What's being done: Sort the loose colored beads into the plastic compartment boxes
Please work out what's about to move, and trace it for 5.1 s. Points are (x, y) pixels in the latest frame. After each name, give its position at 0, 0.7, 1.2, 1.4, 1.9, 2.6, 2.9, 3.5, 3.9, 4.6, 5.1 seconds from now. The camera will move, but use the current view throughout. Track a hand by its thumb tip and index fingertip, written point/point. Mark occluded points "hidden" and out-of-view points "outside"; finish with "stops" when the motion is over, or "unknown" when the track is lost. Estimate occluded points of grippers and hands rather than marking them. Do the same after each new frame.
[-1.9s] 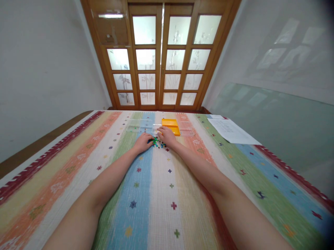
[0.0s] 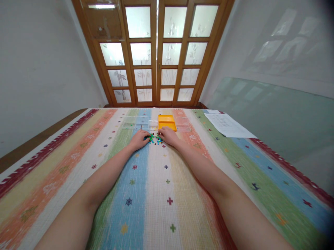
left hand: (150, 139)/(152, 138) (150, 139)/(152, 138) (150, 139)/(152, 138) (150, 139)/(153, 138) (150, 139)/(152, 138) (150, 140)/(152, 138) (150, 139)/(152, 138) (150, 139)/(152, 137) (158, 143)/(161, 141) (160, 147)/(164, 146) (162, 148)/(166, 148)
right hand: (160, 135)/(159, 135) (159, 135)/(160, 135) (160, 134)/(158, 134) (160, 134)/(157, 134) (159, 134)/(156, 132) (159, 132)/(155, 128) (157, 130)/(154, 126) (164, 129)/(161, 127) (168, 137)/(166, 137) (165, 139)/(164, 140) (166, 134)/(164, 134)

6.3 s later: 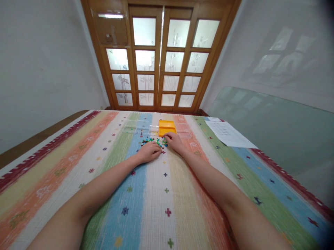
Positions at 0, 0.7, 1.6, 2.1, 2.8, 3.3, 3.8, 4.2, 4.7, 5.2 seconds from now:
small yellow bead: hidden hidden hidden hidden hidden hidden (164, 139) (162, 138) (155, 128) hidden
small red bead: hidden hidden hidden (155, 141) (146, 131) (150, 129) hidden hidden hidden hidden
left hand: (161, 152)/(164, 154) (160, 152)/(160, 153) (156, 146)/(158, 146) (153, 143)/(156, 143) (145, 132)/(147, 131) (150, 130)/(151, 129) (145, 135)/(146, 134) (143, 139)/(146, 140) stops
right hand: (166, 136)/(163, 137) (164, 138)/(161, 139) (167, 143)/(164, 143) (167, 143)/(164, 143) (165, 142)/(165, 143) (165, 142)/(164, 143) (165, 142)/(164, 142) (165, 139)/(163, 139) (158, 132)/(155, 129) (163, 137)/(160, 137)

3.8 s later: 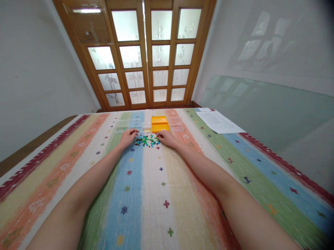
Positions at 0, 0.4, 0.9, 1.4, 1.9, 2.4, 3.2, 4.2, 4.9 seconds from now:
small yellow bead: (157, 135) (155, 134) (147, 126) hidden hidden hidden hidden hidden hidden
left hand: (137, 133)/(139, 133) (137, 138)/(139, 139) (138, 140)/(141, 140) (137, 140)/(140, 139) (132, 140)/(136, 138) (135, 140)/(137, 137) (143, 144)/(144, 138) (133, 141)/(136, 142) (135, 141)/(135, 141)
right hand: (158, 138)/(157, 139) (158, 136)/(156, 135) (150, 129)/(147, 126) (156, 133)/(153, 134) (161, 134)/(158, 135) (166, 135)/(163, 134) (163, 136)/(160, 136) (160, 138)/(157, 139) (159, 138)/(157, 139)

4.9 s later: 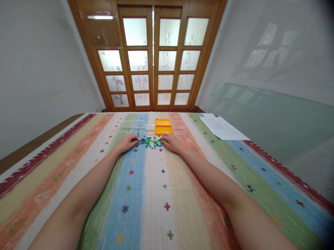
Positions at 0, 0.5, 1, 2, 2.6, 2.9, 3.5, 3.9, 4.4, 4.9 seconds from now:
small red bead: (138, 141) (143, 131) (145, 128) hidden hidden hidden hidden hidden hidden hidden
small green bead: hidden hidden hidden hidden (141, 140) (134, 134) (126, 130) hidden hidden hidden
small red bead: hidden hidden hidden hidden hidden hidden hidden hidden (139, 144) (136, 137)
left hand: (138, 142)/(139, 142) (142, 133)/(144, 133) (143, 130)/(145, 128) (139, 145)/(140, 143) (142, 142)/(141, 142) (134, 136)/(135, 136) (125, 132)/(125, 127) (131, 139)/(134, 137) (139, 145)/(139, 145) (136, 139)/(137, 139)

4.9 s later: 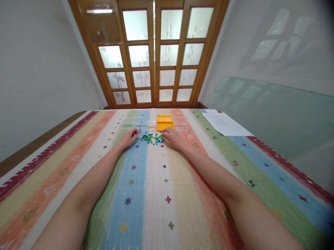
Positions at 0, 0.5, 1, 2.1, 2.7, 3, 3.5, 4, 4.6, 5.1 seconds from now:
left hand: (138, 135)/(139, 135) (136, 131)/(139, 129) (138, 133)/(140, 126) (140, 136)/(143, 134) (141, 137)/(144, 134) stops
right hand: (163, 137)/(161, 138) (153, 146)/(149, 139) (155, 144)/(152, 143) (155, 146)/(151, 146) (154, 146)/(149, 144) (154, 146)/(150, 144) (168, 130)/(164, 125) (181, 125)/(179, 127) (170, 127)/(168, 128) (164, 127)/(165, 127)

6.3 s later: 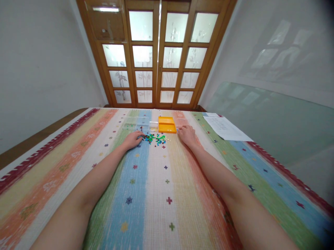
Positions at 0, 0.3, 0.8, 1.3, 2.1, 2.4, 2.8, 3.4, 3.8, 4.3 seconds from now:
pile of small colored beads: (154, 140) (154, 140) (154, 140) (154, 140) (159, 139) (159, 139) stops
small red bead: hidden hidden (142, 136) (138, 127) hidden hidden hidden hidden hidden hidden
left hand: (142, 138)/(146, 137) (142, 140)/(144, 139) (141, 138)/(142, 138) (137, 129)/(138, 128) (152, 137)/(155, 137) (152, 138)/(156, 138) (157, 144)/(162, 142) (158, 143)/(162, 142) (157, 139)/(161, 137) (129, 122)/(133, 121)
right hand: (181, 130)/(179, 130) (181, 132)/(180, 132) (180, 131)/(179, 130) (173, 133)/(172, 133) (165, 139)/(163, 138) (165, 139)/(163, 138) (165, 139)/(163, 139) (166, 138)/(164, 139) stops

